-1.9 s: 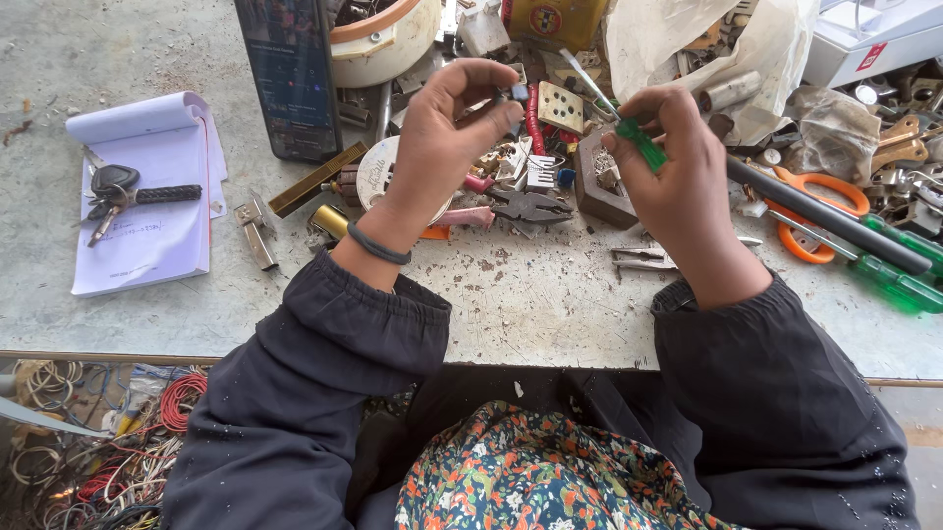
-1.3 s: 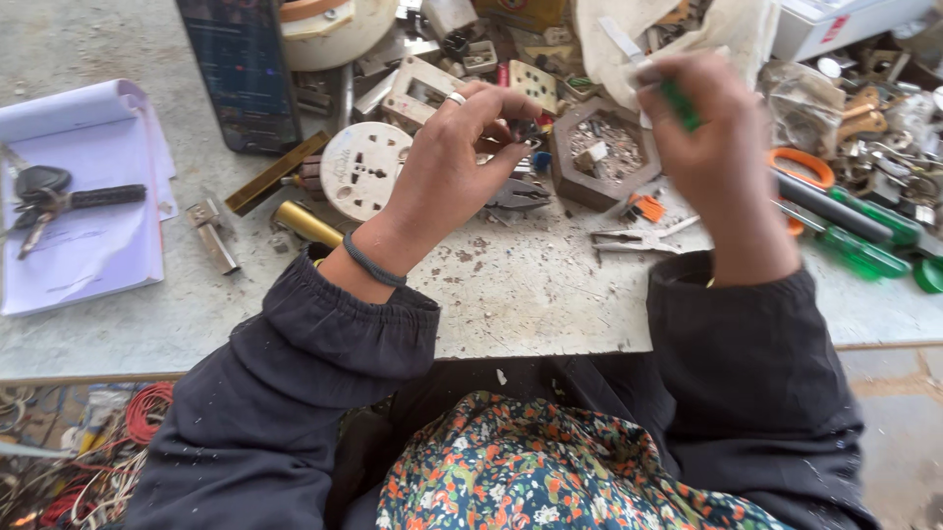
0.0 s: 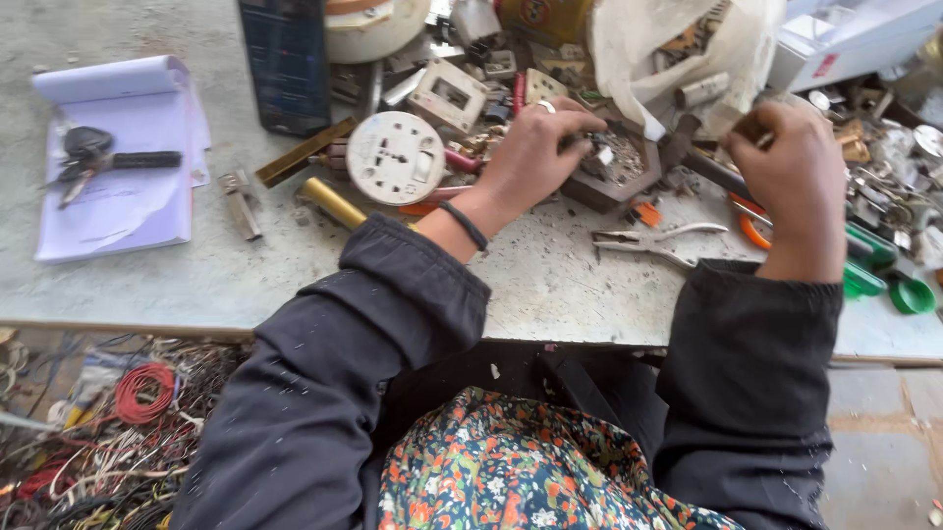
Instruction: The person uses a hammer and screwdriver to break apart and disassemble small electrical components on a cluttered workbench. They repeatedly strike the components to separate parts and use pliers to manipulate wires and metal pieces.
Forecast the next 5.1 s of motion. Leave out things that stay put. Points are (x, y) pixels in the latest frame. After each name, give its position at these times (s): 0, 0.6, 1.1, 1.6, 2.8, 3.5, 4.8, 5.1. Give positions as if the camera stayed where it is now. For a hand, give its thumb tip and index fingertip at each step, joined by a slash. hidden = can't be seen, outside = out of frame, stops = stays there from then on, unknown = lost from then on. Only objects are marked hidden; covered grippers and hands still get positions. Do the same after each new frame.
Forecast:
claw hammer with black handle: (718, 171) (718, 171) (730, 171) (694, 129) (681, 135) (699, 128) (676, 144) (703, 130)
left hand: (589, 143)/(601, 127) (591, 149)/(602, 136) (584, 144)/(592, 115) (584, 147)/(591, 110) (584, 147)/(590, 115) (584, 147)/(587, 115) (584, 145)/(587, 99) (582, 149)/(589, 104)
right hand: (724, 138)/(738, 138) (734, 175)/(764, 165) (745, 195)/(758, 162) (701, 167)/(702, 122) (709, 178)/(699, 137) (710, 180)/(700, 136) (695, 183)/(690, 143) (700, 183)/(695, 143)

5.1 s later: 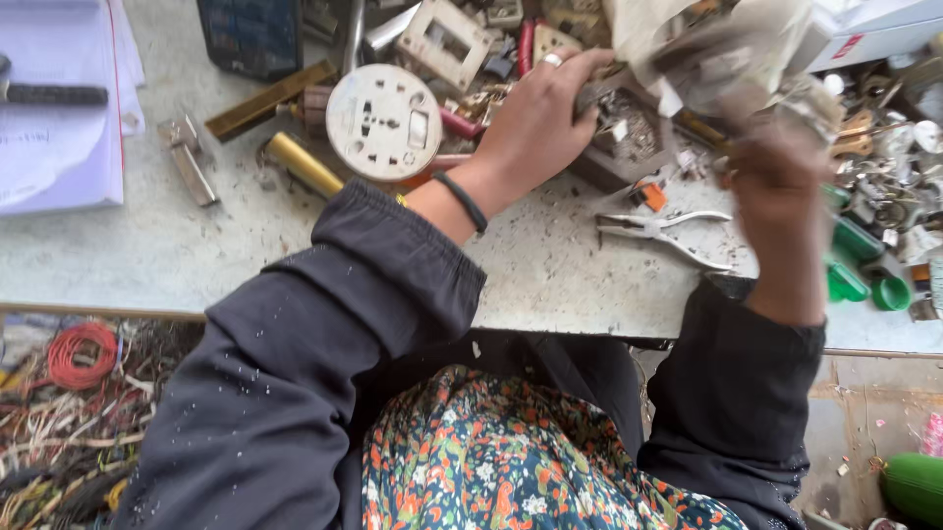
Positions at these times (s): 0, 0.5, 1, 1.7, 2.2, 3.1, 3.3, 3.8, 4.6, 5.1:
claw hammer with black handle: (732, 100) (701, 116) (677, 129) (734, 144) stops
small green-handled screwdriver: (834, 196) (834, 196) (834, 196) (834, 196) (834, 196) (834, 196) (834, 196) (814, 179) (782, 153) (650, 138)
small dark grey electrical component: (588, 96) (592, 92) (599, 119) (594, 110) (637, 79) (632, 89) (637, 84) (623, 75) (597, 40) (592, 39)
left hand: (589, 114)/(602, 59) (588, 103)/(610, 58) (583, 108)/(601, 109) (585, 101)/(595, 88) (622, 85)/(639, 60) (615, 90)/(628, 78) (615, 93)/(627, 77) (609, 82)/(613, 69) (570, 48)/(593, 28) (567, 39)/(592, 23)
right hand: (716, 160)/(718, 115) (724, 158)/(729, 117) (687, 148)/(691, 112) (624, 131)/(609, 114) (638, 95)/(657, 68) (641, 100)/(649, 95) (637, 99)/(649, 91) (798, 153)/(798, 138) (768, 136)/(753, 99) (646, 158)/(614, 119)

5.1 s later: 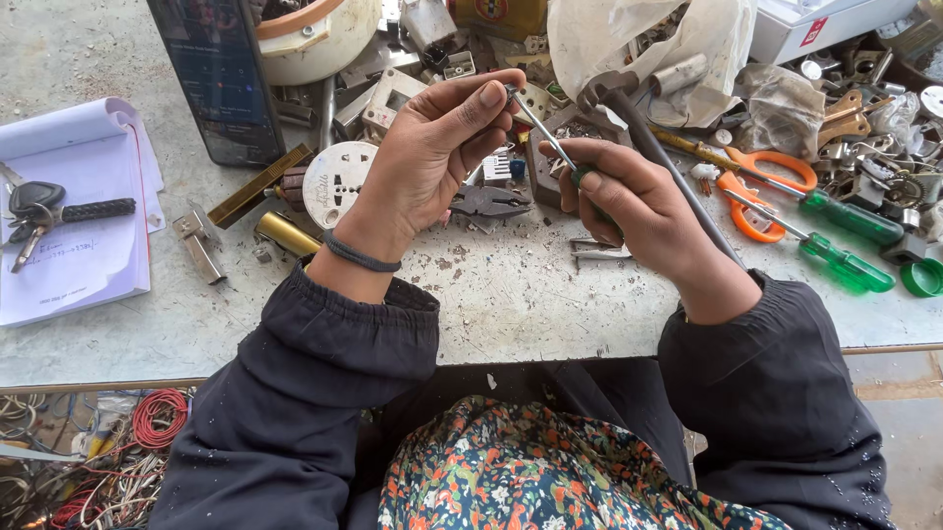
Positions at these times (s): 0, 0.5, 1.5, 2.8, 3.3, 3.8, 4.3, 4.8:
small green-handled screwdriver: (569, 165) (572, 165) (594, 157) (595, 211) (588, 207) (598, 179) (574, 221) (539, 239)
small dark grey electrical component: (511, 90) (515, 93) (513, 98) (577, 172) (574, 169) (568, 155) hidden hidden
left hand: (488, 94)/(511, 77) (492, 99)/(512, 81) (491, 102)/(511, 86) (558, 172)/(573, 173) (555, 167)/(572, 164) (549, 157)/(564, 147) (497, 103)/(501, 98) (477, 89)/(480, 80)
right hand: (592, 180)/(559, 149) (592, 182)/(558, 153) (590, 166)/(590, 139) (582, 195)/(590, 178) (578, 198)/(585, 176) (584, 182)/(581, 161) (575, 231)/(558, 211) (568, 215)/(563, 223)

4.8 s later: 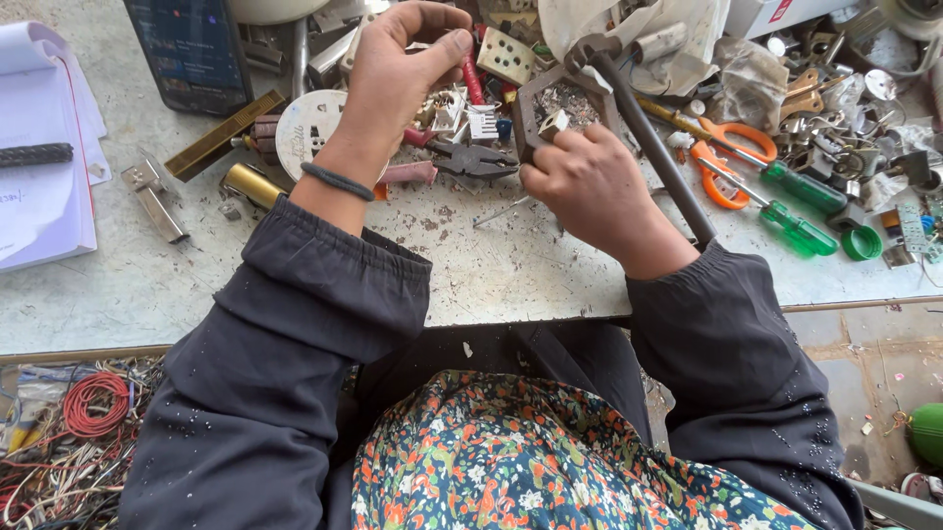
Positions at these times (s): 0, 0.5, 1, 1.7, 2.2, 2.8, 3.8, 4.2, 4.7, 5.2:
claw hammer with black handle: (645, 135) (645, 135) (645, 135) (645, 135) (645, 135) (645, 135) (645, 135) (645, 135) (645, 127) (674, 84)
small green-handled screwdriver: (522, 202) (736, 71) outside (571, 93) (564, 65) hidden hidden hidden hidden hidden
small boxy metal switch part: (554, 125) (554, 125) (554, 125) (553, 103) (551, 86) (516, 81) (518, 82) (530, 92) (564, 111) (547, 95)
left hand: (463, 35)/(466, 26) (455, 26)/outside (504, 74)/(500, 27) (530, 94)/(528, 72) (546, 103)/(550, 73) (521, 89)/(525, 61) (526, 96)/(529, 64) (539, 105)/(542, 78) (557, 123)/(568, 95) (547, 105)/(561, 50)
right hand: (552, 178)/(546, 186) (709, 68)/(713, 50) outside (547, 127)/(556, 87) (568, 80)/(567, 79) (688, 112)/(703, 97) (632, 171)/(630, 154) (615, 102)/(608, 84) (632, 156)/(643, 93) (668, 124)/(700, 58)

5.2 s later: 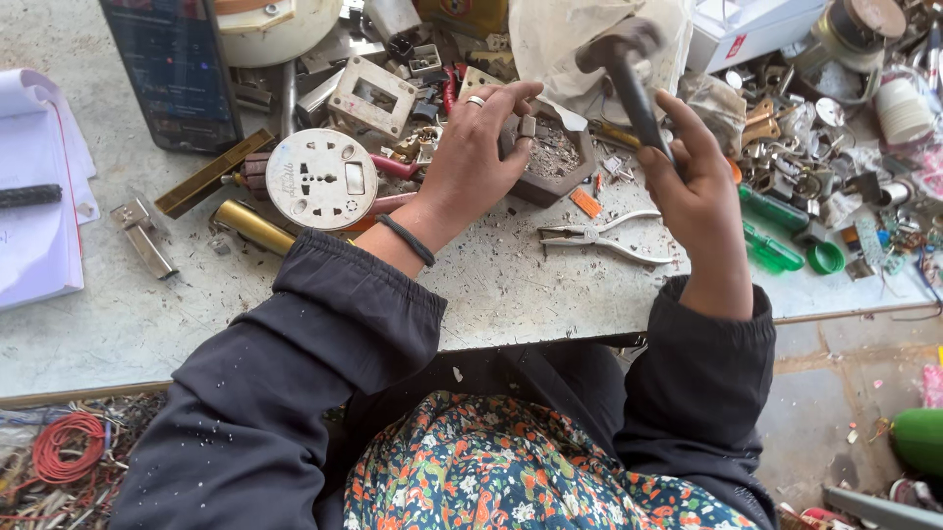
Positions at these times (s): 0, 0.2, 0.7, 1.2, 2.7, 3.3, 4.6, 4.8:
claw hammer with black handle: (644, 118) (645, 127) (645, 149) (618, 174) (565, 210) (595, 230) (563, 213) (603, 198)
small boxy metal switch part: (526, 128) (533, 136) (519, 140) (503, 123) hidden hidden hidden hidden
left hand: (527, 138)/(538, 88) (536, 149)/(551, 88) (543, 154)/(546, 106) (514, 133)/(527, 88) (528, 113)/(540, 83) (526, 152)/(551, 132) (531, 143)/(539, 138) (521, 125)/(532, 110)
right hand: (640, 155)/(667, 94) (651, 160)/(675, 103) (661, 184)/(675, 132) (652, 210)/(670, 160) (622, 223)/(633, 171) (631, 242)/(650, 193) (603, 237)/(619, 179) (617, 238)/(637, 190)

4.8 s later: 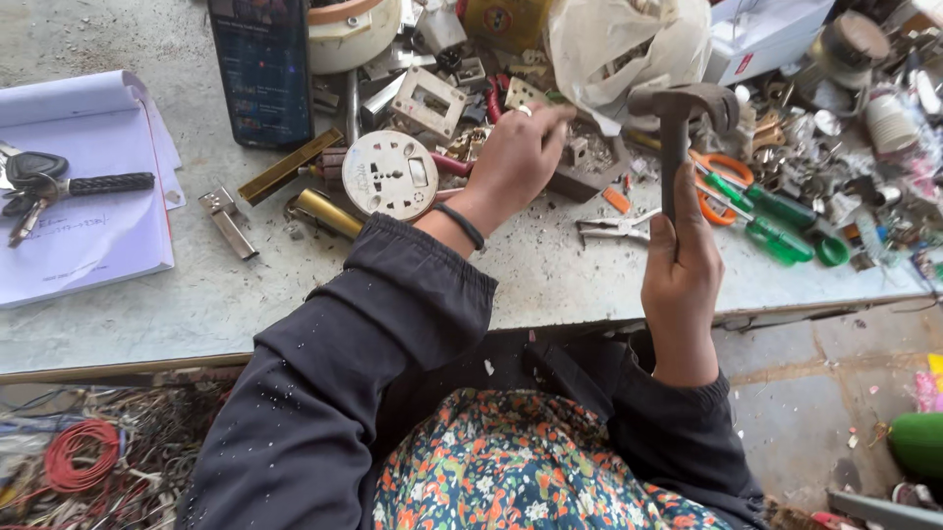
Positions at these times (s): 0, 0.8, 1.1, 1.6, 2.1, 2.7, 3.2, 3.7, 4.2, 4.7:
claw hammer with black handle: (673, 162) (622, 173) (619, 162) (658, 159) (614, 164) (674, 155) (611, 167) (680, 134) (617, 159) (611, 166)
left hand: (563, 127)/(570, 116) (576, 108)/(574, 98) (570, 108)/(573, 96) (569, 99)/(568, 88) (567, 107)/(575, 93) (566, 107)/(567, 92) (570, 98)/(567, 85) (563, 103)/(559, 88) (567, 105)/(568, 85) (571, 116)/(563, 90)
right hand: (651, 221)/(669, 179) (626, 234)/(637, 182) (639, 217)/(642, 192) (642, 209)/(665, 152) (627, 224)/(636, 175) (637, 208)/(661, 153) (625, 213)/(635, 154) (654, 200)/(672, 146) (630, 202)/(642, 142) (619, 215)/(631, 161)

